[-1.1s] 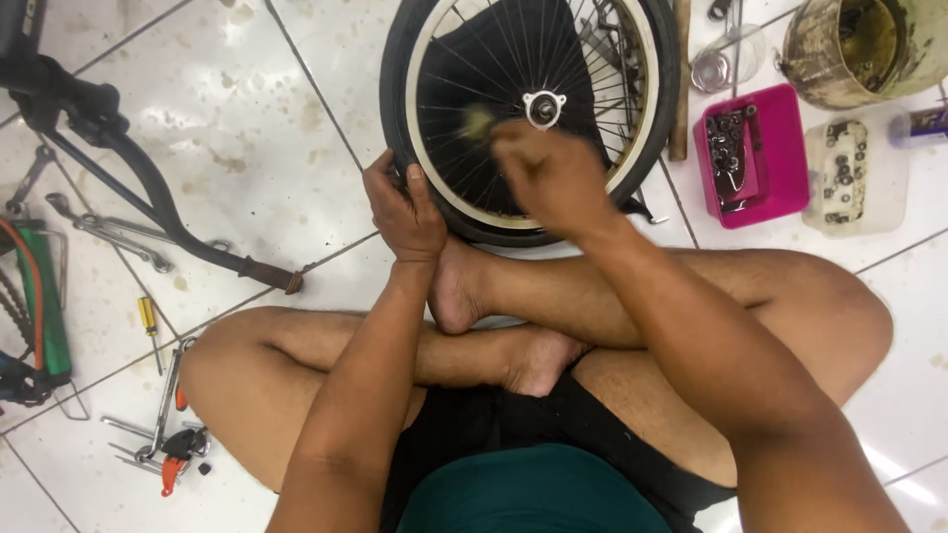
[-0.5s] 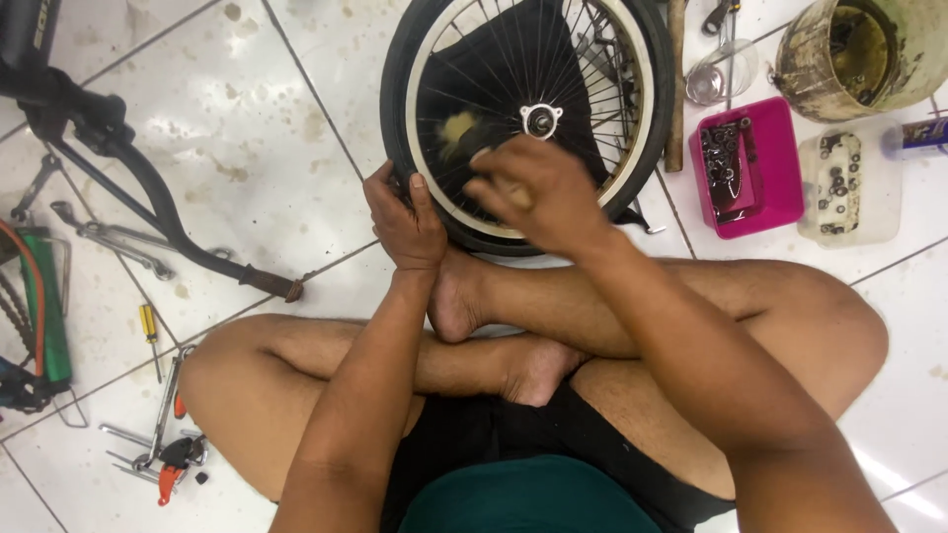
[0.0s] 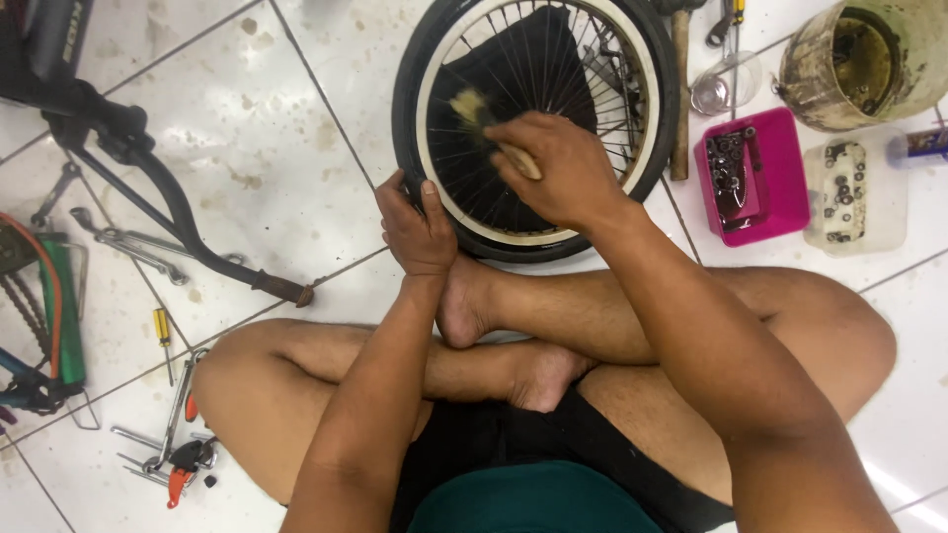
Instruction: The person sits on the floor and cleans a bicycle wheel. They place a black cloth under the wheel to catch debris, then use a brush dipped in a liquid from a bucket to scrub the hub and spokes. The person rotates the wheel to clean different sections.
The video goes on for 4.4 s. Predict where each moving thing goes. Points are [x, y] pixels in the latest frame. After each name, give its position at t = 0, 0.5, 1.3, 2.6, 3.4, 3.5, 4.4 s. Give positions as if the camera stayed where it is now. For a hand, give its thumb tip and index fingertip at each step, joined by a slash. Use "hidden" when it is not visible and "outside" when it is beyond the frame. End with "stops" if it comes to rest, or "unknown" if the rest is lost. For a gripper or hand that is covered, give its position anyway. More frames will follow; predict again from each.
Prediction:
wooden-handled paintbrush: [496, 135] [513, 127] [561, 103] [615, 50] [637, 69] [603, 97] [620, 98]
right hand: [491, 157]/[486, 132] [503, 137]/[509, 128] [553, 99]/[553, 108] [599, 48]/[611, 51] [627, 56]/[632, 64] [590, 98]/[592, 106] [606, 76]/[605, 99]

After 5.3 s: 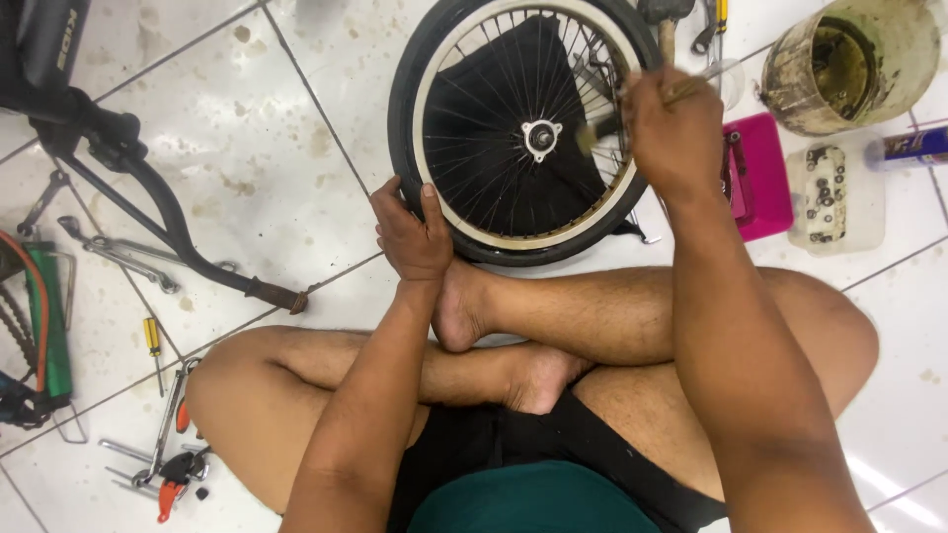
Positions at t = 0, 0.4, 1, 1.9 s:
wooden-handled paintbrush: [637, 113] [618, 127] [547, 199] [510, 202]
right hand: [633, 80]/[626, 115] [613, 95]/[600, 137] [535, 204]/[534, 211] [499, 209]/[498, 210]

